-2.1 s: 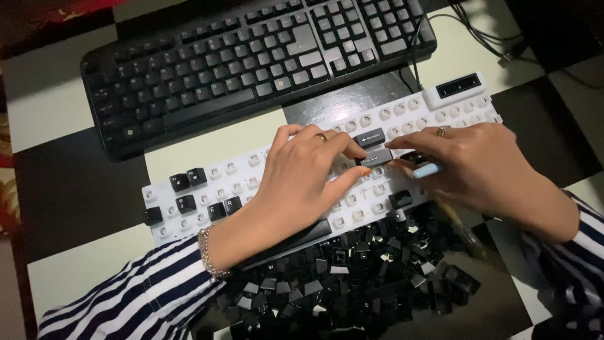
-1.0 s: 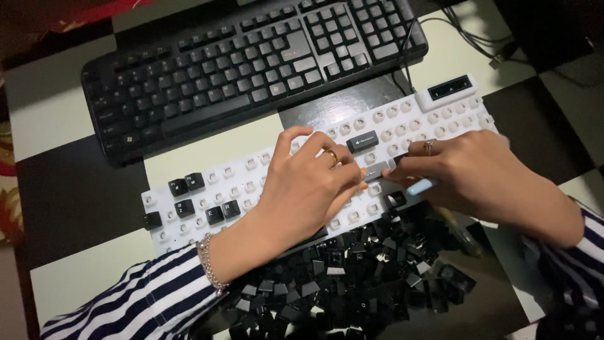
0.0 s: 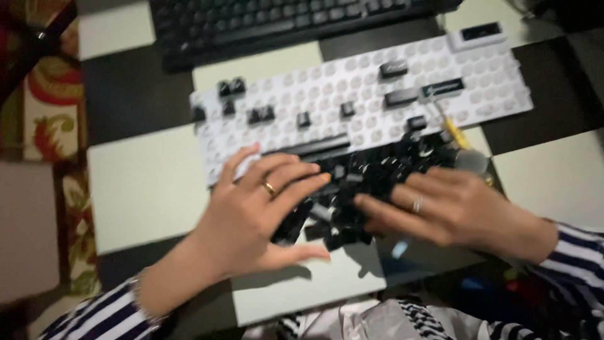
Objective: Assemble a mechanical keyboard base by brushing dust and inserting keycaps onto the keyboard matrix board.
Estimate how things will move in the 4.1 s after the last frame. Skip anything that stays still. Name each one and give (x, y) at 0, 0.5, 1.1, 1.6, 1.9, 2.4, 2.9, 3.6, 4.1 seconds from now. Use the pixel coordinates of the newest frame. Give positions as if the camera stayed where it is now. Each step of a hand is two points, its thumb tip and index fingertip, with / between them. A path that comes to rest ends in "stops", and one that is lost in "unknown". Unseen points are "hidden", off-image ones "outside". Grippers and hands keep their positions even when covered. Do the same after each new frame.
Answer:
blue-handled makeup brush: (434, 206) (457, 222) (440, 214) (397, 225) (395, 227) (477, 219) (446, 173) (421, 150) (380, 149)
pile of black keycaps: (347, 194) (346, 184) (354, 191) (335, 198) (323, 186) (331, 188) (335, 185) (336, 201) (333, 203)
left hand: (328, 256)/(321, 175) (328, 278)/(323, 194) (347, 265)/(340, 188) (335, 247)/(336, 190) (355, 296)/(365, 237) (355, 266)/(348, 254) (351, 260)/(372, 233) (361, 280)/(354, 200) (348, 252)/(331, 178)
right hand: (383, 228)/(360, 196) (433, 199)/(416, 184) (399, 212)/(388, 172) (361, 223)/(343, 195) (368, 216)/(350, 188) (449, 256)/(423, 193) (419, 220)/(415, 175) (396, 264)/(399, 159) (364, 251)/(356, 171)

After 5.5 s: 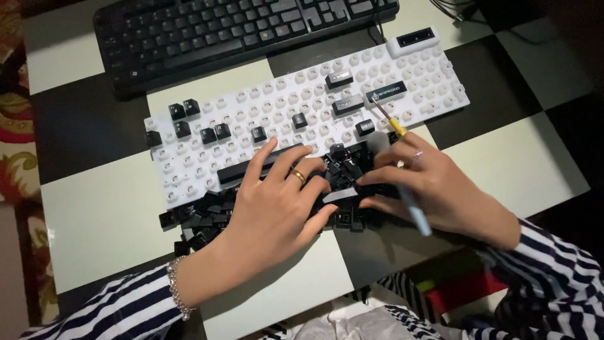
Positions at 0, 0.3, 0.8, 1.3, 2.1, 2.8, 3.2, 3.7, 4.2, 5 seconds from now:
blue-handled makeup brush: (402, 189) (398, 187) (374, 177) (378, 177) (387, 203) (393, 193) (381, 177) (410, 137) (404, 135) (400, 140)
long black Shift keycap: (341, 195) (340, 190) (325, 176) (319, 173) (313, 166) (320, 170) (322, 169) (350, 124) (351, 121) (356, 122)
left hand: (330, 211)/(317, 190) (326, 204)/(311, 190) (323, 197)/(310, 172) (320, 192)/(313, 161) (313, 180)/(302, 158) (320, 186)/(307, 162) (323, 188)/(311, 162) (334, 139)/(324, 123) (338, 135)/(327, 125) (337, 139)/(333, 135)
right hand: (368, 206)/(363, 181) (366, 196)/(367, 178) (333, 209)/(325, 162) (338, 174)/(331, 154) (359, 235)/(347, 187) (351, 197)/(355, 174) (342, 169)/(338, 146) (376, 128)/(361, 108) (378, 122)/(368, 105) (386, 131)/(370, 121)

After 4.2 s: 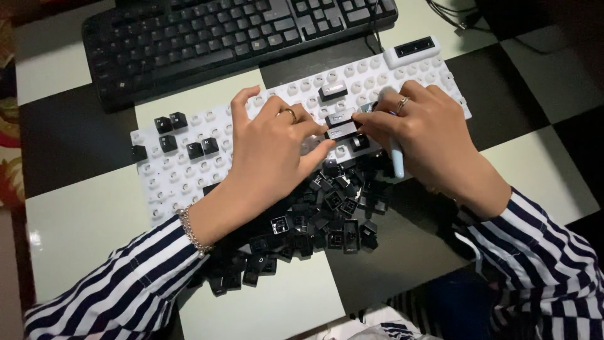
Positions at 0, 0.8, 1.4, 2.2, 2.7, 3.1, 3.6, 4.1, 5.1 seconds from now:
blue-handled makeup brush: (394, 144) (392, 148) (433, 167) (396, 181) (395, 192) (355, 210) (335, 187) (348, 177) (333, 246)
tall black numpad keycap: hidden hidden hidden hidden hidden hidden hidden (284, 194) (274, 214)
yellow tester screwdriver: hidden hidden (410, 149) (448, 151) stops
left hand: (330, 145)/(320, 135) (329, 148)/(326, 144) (333, 153)/(336, 132) (319, 232)/(322, 188) (303, 230)/(295, 197) (299, 236)/(291, 198) (295, 237)/(287, 197) (291, 233)/(272, 195) (279, 228)/(288, 190)
right hand: (369, 131)/(360, 115) (378, 140)/(362, 130) (415, 167)/(438, 158) (419, 179)/(392, 141) (388, 203)/(372, 169) (347, 211)/(323, 178) (319, 199)/(323, 187) (322, 195)/(303, 177) (303, 271)/(299, 237)

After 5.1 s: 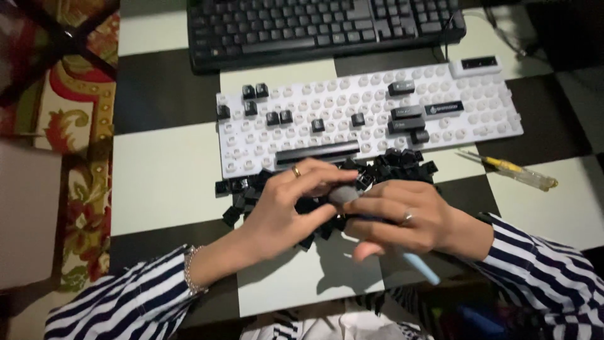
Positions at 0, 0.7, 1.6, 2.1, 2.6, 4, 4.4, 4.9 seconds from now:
blue-handled makeup brush: (389, 238) (385, 246) (412, 218) (403, 221) (402, 203) (439, 196) (517, 172) (603, 125)
tall black numpad keycap: (332, 196) (337, 204) (346, 196) (349, 192) (345, 184) (412, 161) (483, 146) (559, 110)
left hand: (333, 211)/(352, 175) (330, 232)/(351, 184) (338, 217)/(348, 174) (337, 214)/(345, 174) (334, 203)/(339, 165) (342, 205)/(349, 179) (411, 189)/(418, 163) (481, 144)/(494, 112)
right hand: (353, 256)/(355, 222) (350, 266)/(351, 234) (370, 230)/(374, 200) (363, 231)/(368, 205) (360, 204)/(360, 182) (413, 186)/(405, 138) (480, 179)/(474, 128) (564, 139)/(560, 92)

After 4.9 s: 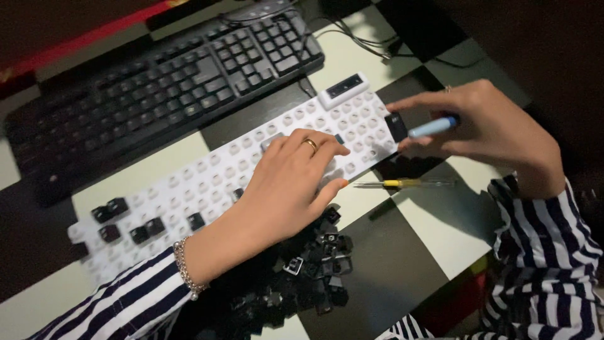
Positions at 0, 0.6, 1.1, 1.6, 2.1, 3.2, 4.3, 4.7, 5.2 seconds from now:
blue-handled makeup brush: (434, 127) (410, 97) (420, 102) (413, 112) (408, 115) (313, 334) outside outside outside
tall black numpad keycap: (395, 127) (386, 102) (395, 108) (400, 123) (401, 127) (362, 160) stops
left hand: (343, 184)/(342, 151) (380, 149)/(373, 102) (380, 149)/(374, 103) (384, 155)/(394, 116) (389, 163)/(386, 119) outside/(245, 300) outside/(223, 293) outside/(218, 333) outside/(222, 329)
right hand: (414, 146)/(393, 107) (411, 114)/(380, 83) (418, 120)/(391, 93) (407, 135)/(394, 106) (411, 139)/(396, 102) (314, 328)/(278, 301) outside/(239, 321) (275, 326)/(255, 314) (272, 320)/(253, 306)

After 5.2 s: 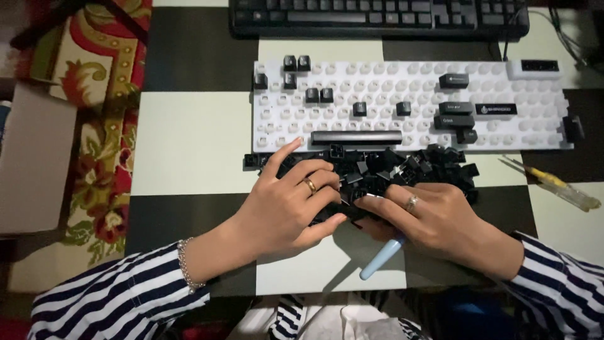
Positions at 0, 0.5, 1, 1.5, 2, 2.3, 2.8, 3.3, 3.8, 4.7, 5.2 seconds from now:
blue-handled makeup brush: (384, 255) (394, 246) (395, 242) (434, 271) (416, 272) (412, 272) (411, 262) (414, 268) (424, 252) (380, 163) (312, 120)
black Caps Lock keycap: hidden (316, 168) (318, 170) (354, 197) (368, 223) (370, 224) (368, 227) (376, 222) (370, 214) (262, 115) (256, 109)
left hand: (341, 220)/(328, 202) (321, 166)/(322, 171) (320, 162)/(316, 168) (355, 210)/(358, 189) (359, 236)/(363, 215) (359, 236)/(366, 215) (358, 241)/(367, 221) (364, 235)/(380, 214) (359, 229)/(374, 209) (271, 127)/(258, 92) (260, 122)/(254, 83)
right hand: (369, 222)/(365, 200) (374, 203)/(379, 192) (370, 208)/(369, 191) (418, 320)/(403, 257) (386, 296)/(392, 254) (386, 298)/(395, 260) (407, 285)/(400, 262) (404, 282)/(402, 267) (388, 255)/(391, 231) (375, 156)/(359, 132) (317, 128)/(287, 93)

